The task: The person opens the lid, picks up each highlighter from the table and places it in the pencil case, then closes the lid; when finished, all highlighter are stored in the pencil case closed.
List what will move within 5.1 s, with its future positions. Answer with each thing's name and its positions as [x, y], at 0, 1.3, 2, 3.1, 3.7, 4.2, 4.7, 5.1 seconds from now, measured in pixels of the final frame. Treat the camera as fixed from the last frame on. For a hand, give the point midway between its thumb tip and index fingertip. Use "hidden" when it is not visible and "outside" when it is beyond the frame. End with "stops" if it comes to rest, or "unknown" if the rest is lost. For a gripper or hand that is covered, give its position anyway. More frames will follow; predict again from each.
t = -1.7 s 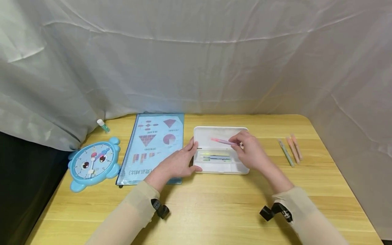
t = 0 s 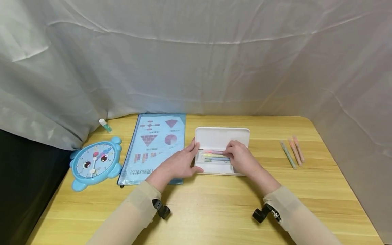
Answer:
green highlighter: [288, 154] hidden [287, 154] [277, 144] [257, 135] [231, 146] [219, 159] [216, 169]
right hand: [227, 154] [276, 152] [291, 163] [286, 151] [269, 143] [244, 152] [229, 160] [226, 168]

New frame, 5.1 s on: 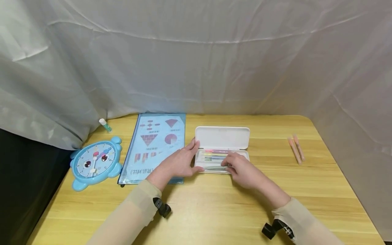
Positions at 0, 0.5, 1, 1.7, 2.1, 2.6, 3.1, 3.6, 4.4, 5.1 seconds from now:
peach-orange highlighter: [295, 150] [295, 150] [295, 150] [295, 150] [295, 150] [294, 150] [293, 151] [286, 150] [271, 137] [239, 148]
right hand: [226, 167] [226, 168] [240, 159] [275, 145] [294, 146] [297, 155] [295, 160] [293, 156] [280, 145] [248, 153]

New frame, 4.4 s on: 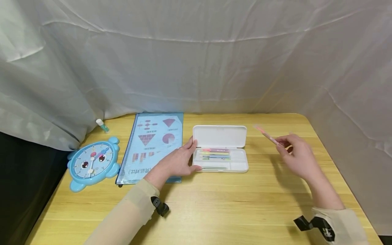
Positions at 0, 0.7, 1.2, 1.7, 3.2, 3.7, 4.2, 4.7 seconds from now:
peach-orange highlighter: [268, 135] [236, 146] [219, 155] [214, 163] stops
right hand: [277, 143] [245, 151] [232, 158] [225, 163] [268, 147] [295, 144] [297, 150] [297, 149]

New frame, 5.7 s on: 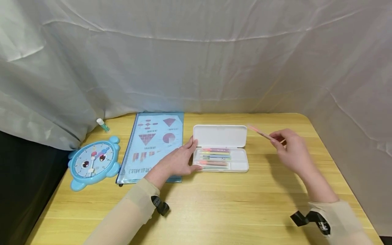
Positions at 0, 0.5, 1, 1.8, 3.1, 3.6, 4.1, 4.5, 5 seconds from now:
brownish highlighter with peach cap: [262, 134] [237, 145] [213, 160] stops
right hand: [272, 139] [245, 148] [223, 162] [220, 162] [222, 162] [232, 149] [249, 132] [251, 127] [246, 132]

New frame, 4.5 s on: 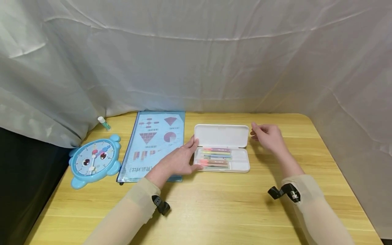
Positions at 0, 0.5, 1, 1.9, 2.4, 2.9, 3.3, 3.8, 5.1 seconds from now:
white plastic pencil case: [222, 148] [222, 149] [221, 149] [222, 150] [222, 153] [222, 156] stops
right hand: [253, 127] [248, 131] [247, 133] [247, 135] [248, 140] [249, 143] [249, 147] [247, 150] [243, 157]

